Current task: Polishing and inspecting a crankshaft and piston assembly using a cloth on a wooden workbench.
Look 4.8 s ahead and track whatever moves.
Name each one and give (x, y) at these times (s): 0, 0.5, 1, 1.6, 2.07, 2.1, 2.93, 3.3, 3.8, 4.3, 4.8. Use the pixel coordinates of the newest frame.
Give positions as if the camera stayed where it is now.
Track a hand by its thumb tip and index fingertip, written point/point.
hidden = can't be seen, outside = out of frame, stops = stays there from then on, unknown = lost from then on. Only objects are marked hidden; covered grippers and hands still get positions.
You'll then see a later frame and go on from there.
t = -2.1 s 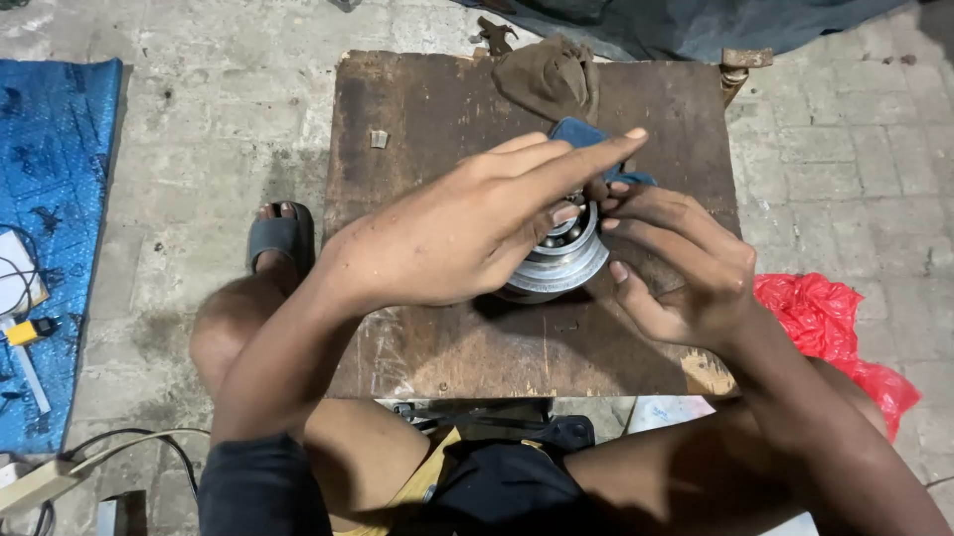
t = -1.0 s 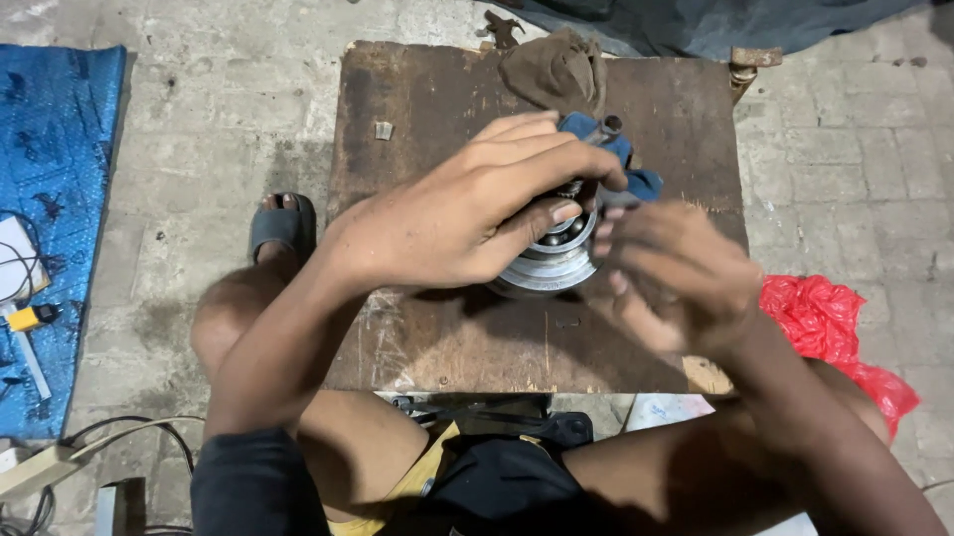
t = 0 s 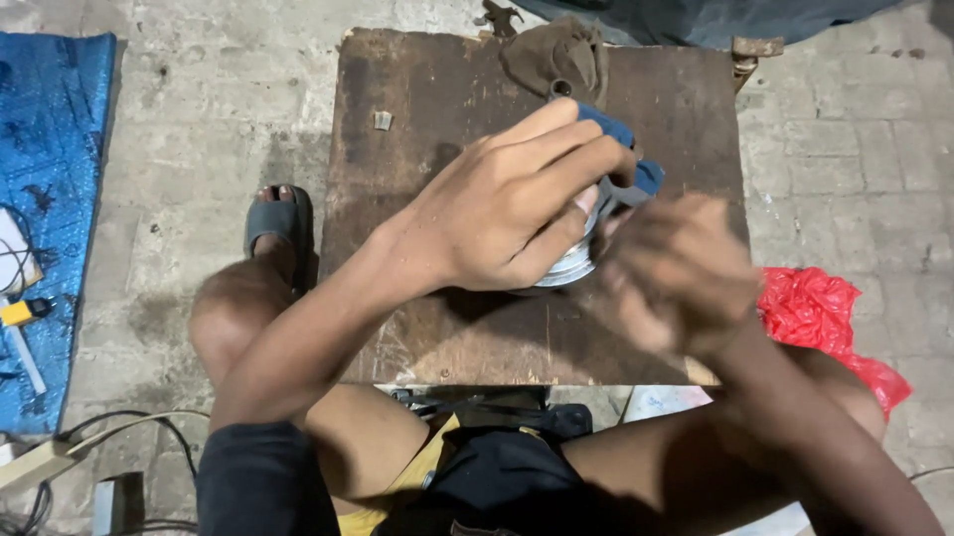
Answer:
metal crankshaft assembly with bearing: (555, 229) (555, 234) (565, 229) stops
grey abrasive cloth strip: (602, 232) (610, 235) (571, 294) (579, 288) (600, 256) (611, 222) (569, 292) (567, 290) (616, 223) (571, 288) (615, 218)
right hand: (622, 262)/(607, 254) (624, 265)/(618, 255) (594, 309)/(586, 296) (601, 308)/(593, 304) (621, 273)/(607, 268) (637, 247)/(622, 253) (603, 297)/(591, 288) (591, 316)/(580, 295) (632, 236)/(623, 233) (590, 318)/(585, 292) (631, 234)/(626, 229)

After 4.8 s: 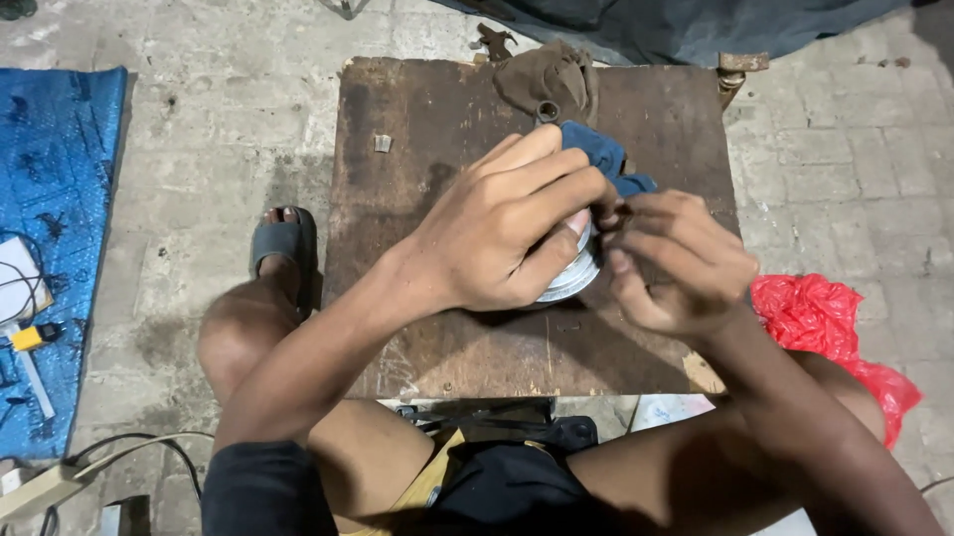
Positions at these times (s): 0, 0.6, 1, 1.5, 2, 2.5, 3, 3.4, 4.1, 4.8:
grey abrasive cloth strip: (602, 232) (583, 289) (574, 296) (595, 249) (562, 303) (592, 270) (607, 247) stops
right hand: (619, 247)/(613, 242) (599, 319)/(597, 308) (593, 319)/(578, 297) (614, 275)/(600, 266) (586, 329)/(573, 312) (616, 289)/(606, 282) (623, 262)/(614, 247) (625, 256)/(620, 249) (616, 273)/(612, 264) (621, 259)/(614, 250)

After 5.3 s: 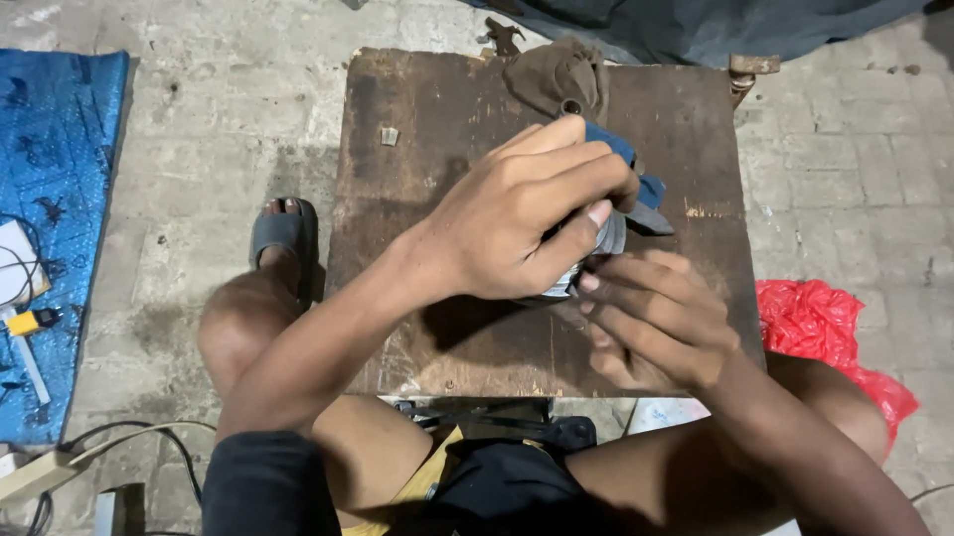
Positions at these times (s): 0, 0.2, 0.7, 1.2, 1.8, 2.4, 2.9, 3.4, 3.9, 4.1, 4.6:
grey abrasive cloth strip: (572, 301) (617, 229) (573, 302) (616, 232) (616, 224) (619, 219) (566, 300) (618, 214) (564, 303) (611, 219) (561, 307)
left hand: (599, 199)/(614, 209) (600, 196)/(613, 201) (596, 197)/(613, 206) (597, 200)/(610, 199) (600, 201)/(608, 203) (602, 202)/(618, 194) (596, 198)/(613, 187) stops
right hand: (596, 332)/(588, 307) (635, 256)/(625, 247) (596, 336)/(573, 300) (634, 254)/(626, 253) (636, 246)/(630, 242) (636, 246)/(628, 241) (593, 328)/(578, 311) (642, 241)/(629, 242) (593, 332)/(584, 318) (636, 251)/(622, 243) (594, 341)/(583, 317)

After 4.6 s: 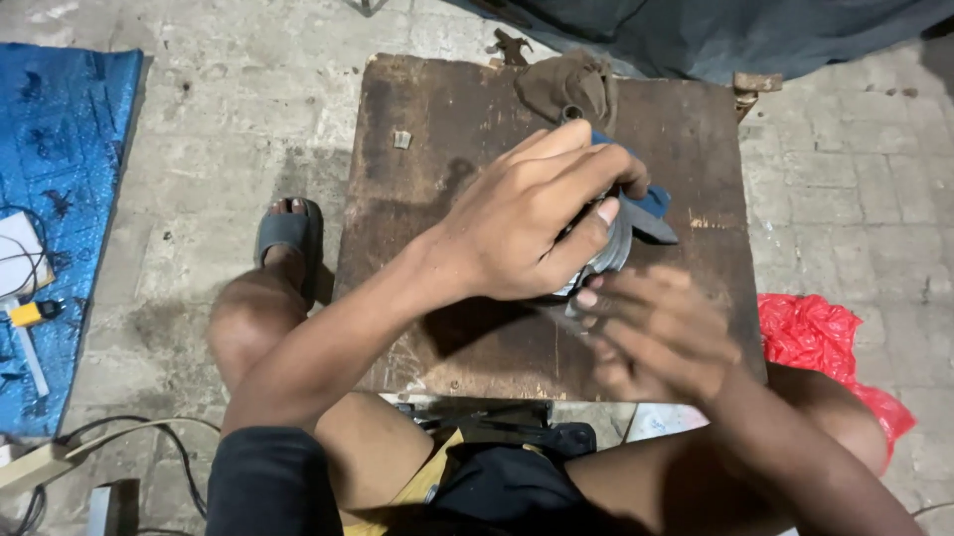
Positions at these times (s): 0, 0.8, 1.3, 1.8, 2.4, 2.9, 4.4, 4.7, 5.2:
grey abrasive cloth strip: (571, 310) (621, 220) (590, 298) (615, 247) (618, 212) (597, 266) (603, 255) (614, 232) (564, 310)
right hand: (602, 343)/(593, 320) (643, 263)/(632, 270) (634, 307)/(625, 300) (645, 270)/(627, 277) (644, 249)/(629, 243) (632, 288)/(615, 283) (627, 287)/(621, 276) (638, 265)/(621, 268) (595, 333)/(583, 319)

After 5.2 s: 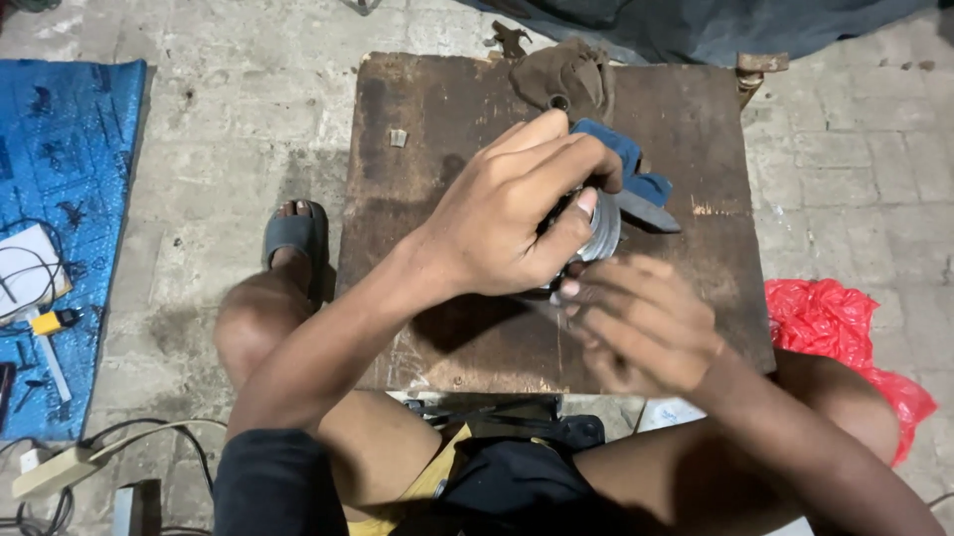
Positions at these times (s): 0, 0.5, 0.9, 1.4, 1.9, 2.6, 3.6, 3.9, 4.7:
grey abrasive cloth strip: (558, 304) (599, 245) (565, 298) (607, 206) (571, 297) (601, 252) (599, 257) (599, 243) (590, 272)
right hand: (589, 326)/(577, 312) (632, 281)/(606, 285) (601, 319)/(597, 302) (637, 241)/(626, 237) (595, 321)/(583, 307) (638, 268)/(618, 269) (622, 286)/(611, 273) (640, 281)/(608, 281) (631, 276)/(611, 281)

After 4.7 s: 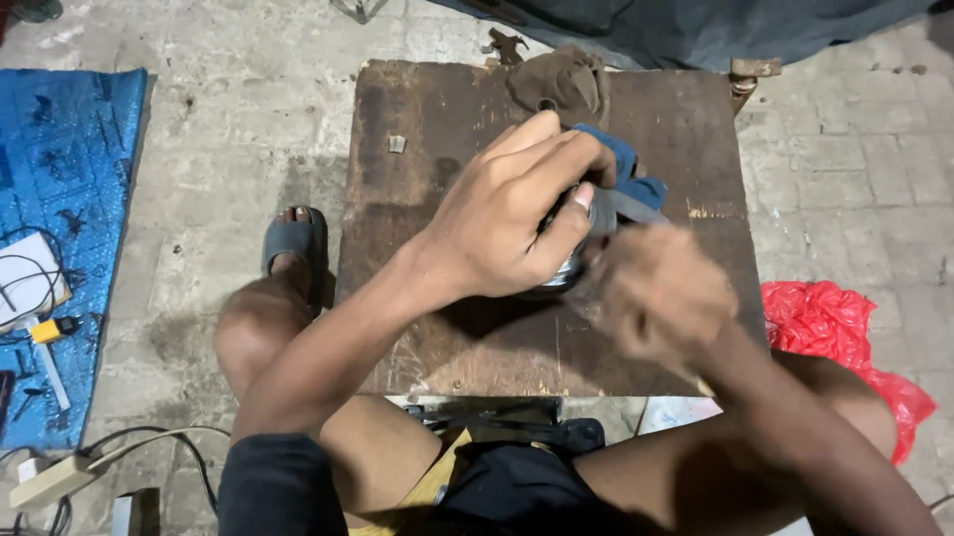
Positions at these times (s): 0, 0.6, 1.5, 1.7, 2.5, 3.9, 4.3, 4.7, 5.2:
grey abrasive cloth strip: (586, 274) (570, 288) (604, 216) (601, 251) (607, 216) (604, 215) (561, 297) (562, 303) (609, 216)
left hand: (585, 186)/(595, 187) (586, 200)/(615, 178) (588, 186)/(599, 183) (583, 192)/(599, 191) (588, 193)/(600, 190) (587, 192)/(598, 190) (581, 190)/(593, 186) (577, 203)/(594, 195) (587, 195)/(598, 198)
right hand: (626, 277)/(607, 282) (613, 306)/(604, 302) (630, 248)/(620, 244) (623, 272)/(604, 281) (640, 244)/(621, 248) (618, 258)/(616, 252) (575, 333)/(571, 315) (580, 334)/(574, 317) (635, 254)/(622, 253)

